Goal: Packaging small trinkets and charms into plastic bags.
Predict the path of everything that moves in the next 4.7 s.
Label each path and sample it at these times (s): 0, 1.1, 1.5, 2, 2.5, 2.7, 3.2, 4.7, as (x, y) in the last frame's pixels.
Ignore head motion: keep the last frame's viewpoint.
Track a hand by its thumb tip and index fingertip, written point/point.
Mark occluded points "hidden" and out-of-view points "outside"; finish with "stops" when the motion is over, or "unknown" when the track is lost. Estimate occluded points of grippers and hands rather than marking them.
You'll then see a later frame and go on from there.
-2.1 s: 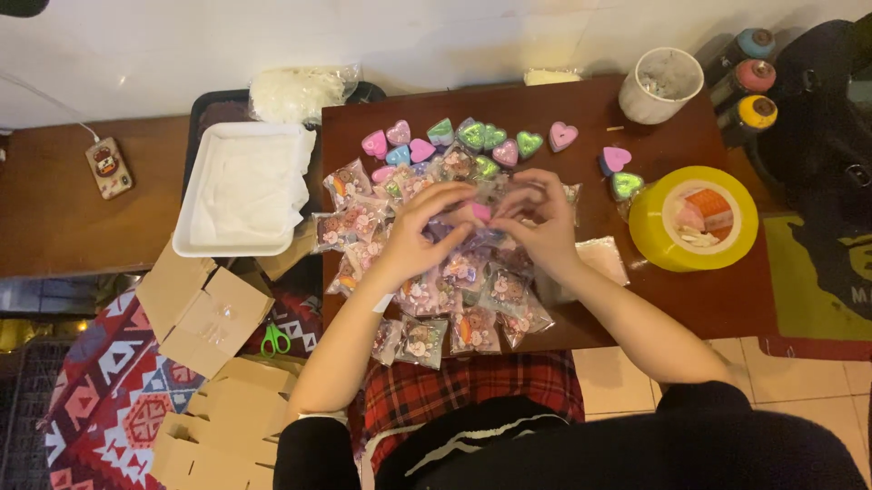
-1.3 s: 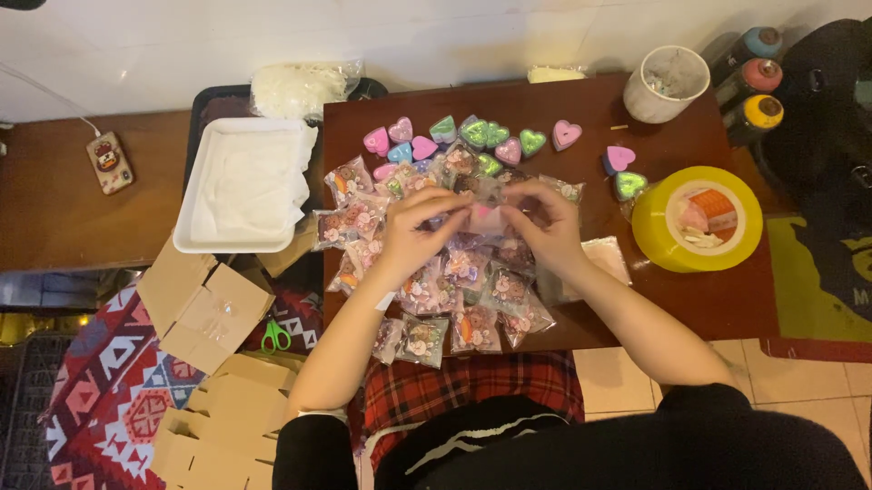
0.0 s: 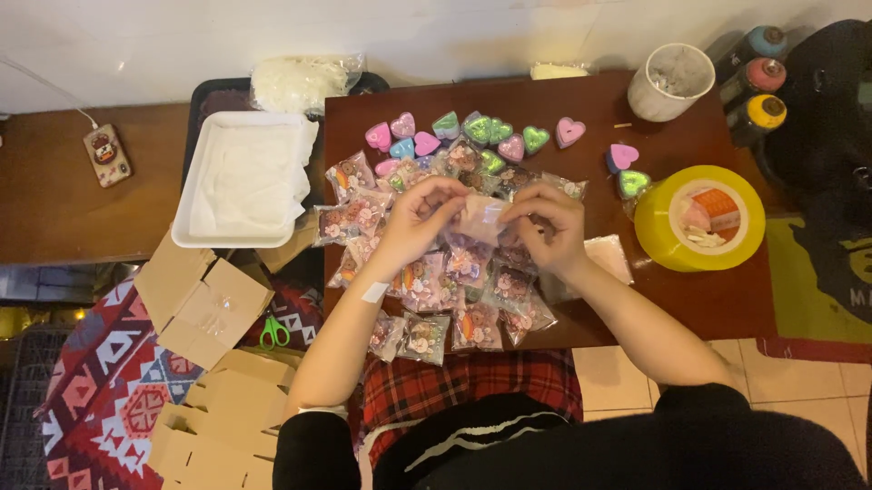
pink printed plastic bag: (478, 219) (454, 221) (453, 223) (453, 223) (453, 223) (453, 223) (453, 223) hidden
pink printed plastic bag: hidden hidden hidden (595, 250) (573, 257) (531, 249) (422, 166) (432, 184)
pink and blue heart trinket: (570, 131) (570, 131) (570, 131) (570, 131) (570, 131) (570, 131) (567, 131) (474, 210)
left hand: (461, 205)/(466, 193) (465, 219)/(462, 208) (460, 173)/(450, 172) (550, 238)/(553, 198) (536, 257)/(547, 245) (505, 248)/(510, 242) (420, 179)/(413, 173) (437, 196)/(434, 189)
right hand: (522, 218)/(509, 218) (588, 242)/(585, 199) (609, 262)/(603, 233) (605, 227)/(606, 218) (580, 249)/(577, 254) (558, 259)/(562, 246) (559, 146)/(579, 99) (472, 230)/(486, 194)

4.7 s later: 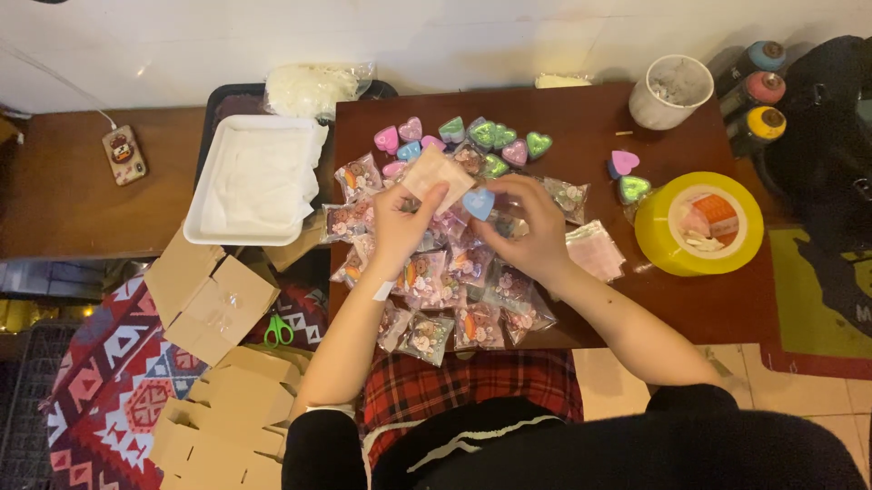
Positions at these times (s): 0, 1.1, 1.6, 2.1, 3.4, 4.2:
pink printed plastic bag: (437, 178) (445, 194) (452, 201) (459, 213) (480, 209) (482, 220)
left hand: (442, 190)/(440, 183) (463, 214)/(458, 188) (470, 221)/(464, 182) (476, 231)/(480, 195) (456, 198)/(452, 194) (456, 207)/(459, 202)
right hand: (476, 222)/(491, 187) (486, 211)/(496, 197) (486, 229)/(492, 192) (489, 221)/(479, 209) (507, 196)/(508, 181) (517, 212)/(511, 213)

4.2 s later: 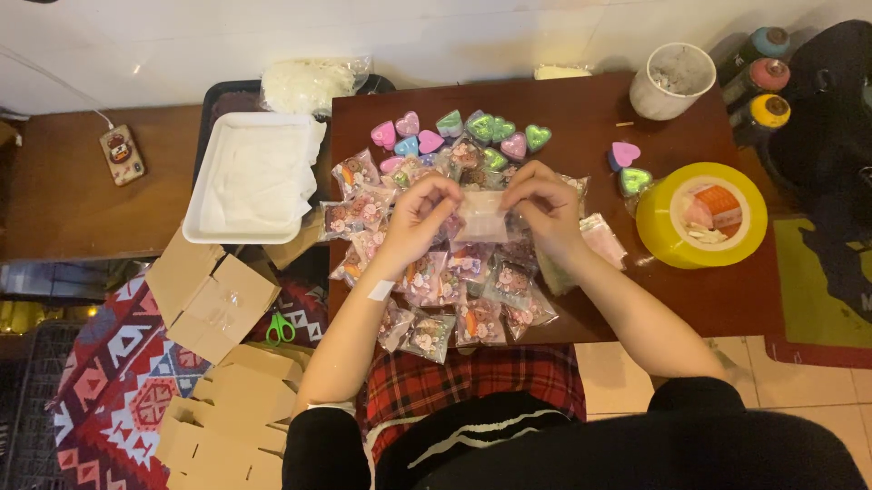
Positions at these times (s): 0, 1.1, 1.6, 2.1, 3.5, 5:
pink printed plastic bag: (480, 216) (426, 169) (433, 185) hidden (425, 181) hidden
pink printed plastic bag: hidden hidden hidden (578, 248) (517, 235) (440, 178)
green and blue heart trinket: (634, 181) (634, 181) (634, 181) (634, 181) (634, 181) (483, 200)
stack of empty plastic bags: (591, 246) (591, 246) (591, 246) (580, 269) (583, 247) (593, 244)
left hand: (454, 203)/(457, 198) (414, 174)/(393, 156) (433, 172)/(442, 154) (470, 190)/(480, 178) (515, 236)/(510, 230) (435, 185)/(428, 168)
right hand: (516, 208)/(509, 209) (501, 191)/(503, 173) (514, 200)/(514, 189) (581, 265)/(598, 219) (579, 260)/(585, 240) (484, 216)/(482, 182)

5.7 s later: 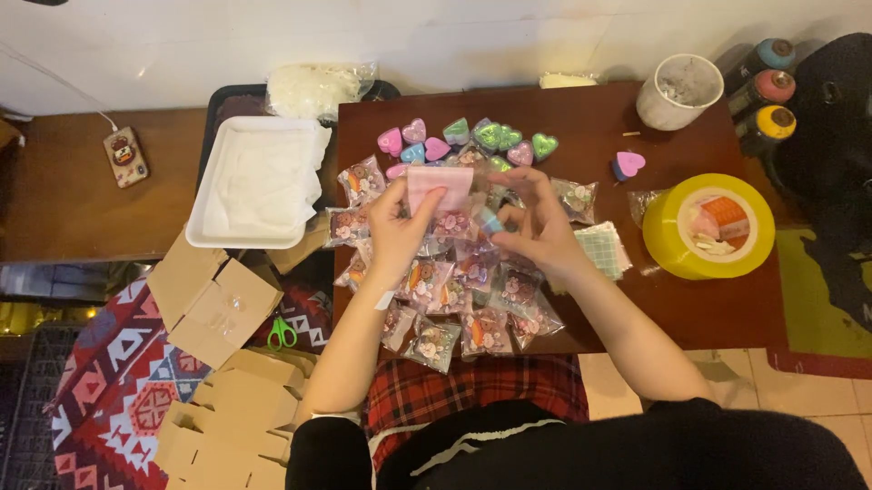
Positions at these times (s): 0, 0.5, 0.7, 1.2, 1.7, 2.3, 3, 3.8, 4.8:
pink printed plastic bag: (440, 188) (452, 201) (458, 203) (464, 219) (458, 220) (456, 220) (462, 223) (464, 217) (494, 229)
left hand: (440, 193)/(433, 183) (453, 205)/(449, 192) (458, 209)/(454, 194) (479, 236)/(470, 204) (471, 237)/(475, 204) (477, 239)/(471, 209) (479, 238)/(453, 176) (485, 234)/(468, 201) (468, 226)/(449, 226)
right hand: (495, 238)/(509, 174) (512, 216)/(505, 180) (506, 223)/(506, 191) (505, 220)/(516, 196) (502, 229)/(522, 198) (498, 230)/(506, 205) (498, 225)/(502, 211) (505, 219)/(510, 192) (515, 216)/(526, 184)

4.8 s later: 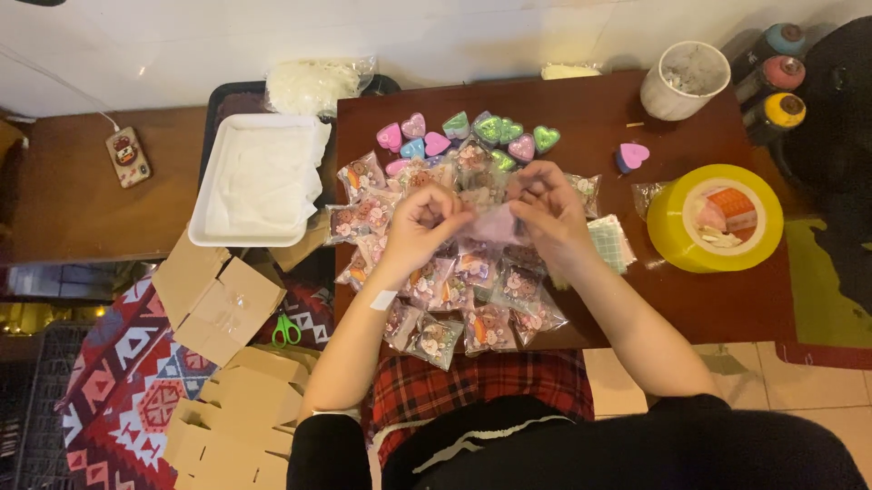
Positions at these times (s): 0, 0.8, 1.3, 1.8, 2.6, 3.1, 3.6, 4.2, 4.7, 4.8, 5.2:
pink printed plastic bag: (493, 222) (481, 212) (483, 219) (482, 226) (480, 222) (485, 218) (424, 188) (417, 186) stops
green checked plastic bag: (606, 244) (606, 244) (606, 244) (606, 244) (606, 244) (606, 244) (606, 244) (606, 244) (602, 256) (605, 253) (609, 265)
filled green cartoon bag: (435, 339) (435, 339) (435, 339) (435, 339) (435, 339) (435, 339) (435, 339) (438, 335) (447, 325) (450, 323) hidden
left hand: (467, 220)/(448, 220) (459, 203)/(455, 197) (464, 209)/(463, 191) (462, 210)/(474, 203) (463, 207)/(471, 195) (461, 212)/(459, 189) (405, 158)/(412, 146) (459, 356)/(423, 292) (478, 333)/(434, 282) (481, 325)/(443, 277) (567, 260)/(572, 249)
right hand: (514, 209)/(525, 176) (495, 222)/(499, 192) (509, 203)/(507, 183) (514, 213)/(506, 215) (517, 216)/(501, 218) (513, 205)/(524, 184) (490, 226)/(490, 228) (558, 259)/(570, 234) (632, 239)/(654, 222) (630, 236)/(642, 224) (582, 258)/(600, 241)

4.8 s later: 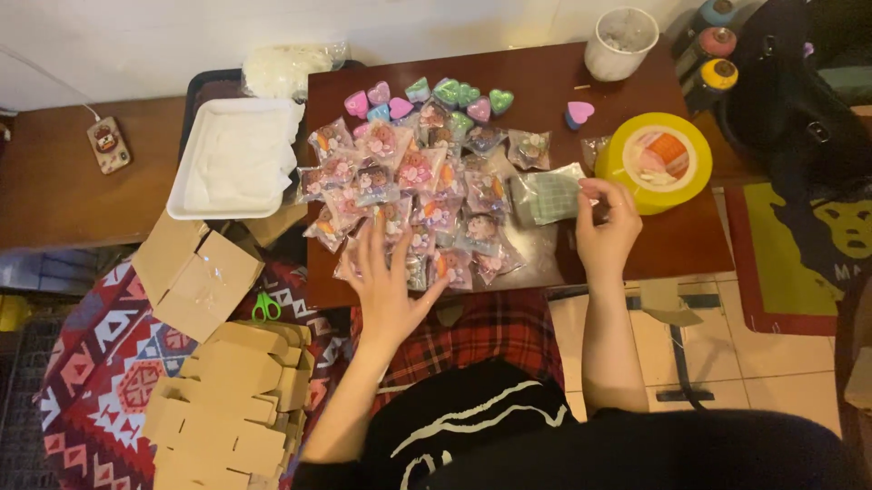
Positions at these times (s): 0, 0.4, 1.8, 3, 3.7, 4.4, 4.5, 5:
green checked plastic bag: (549, 195) (545, 194) (388, 134) (414, 157) (407, 166) (417, 164) (423, 172) (426, 176)
pink and dark blue heart trinket: (579, 114) (579, 114) (468, 159) (447, 185) hidden hidden hidden hidden
filled green cartoon bag: (414, 271) hidden (398, 280) stops
left hand: (446, 279)/(407, 231) (523, 216)/(527, 205) (397, 160)/(388, 155) (436, 198)/(433, 170) (439, 203)/(429, 183) (438, 197)/(419, 189) (440, 201)/(418, 196) (445, 206)/(417, 200)
right hand: (583, 195)/(591, 181) (537, 214)/(552, 196) (460, 190)/(463, 174) (451, 210)/(462, 193) (447, 217)/(449, 187) (457, 197)/(474, 149) (460, 199)/(469, 162) (463, 200)/(462, 189)

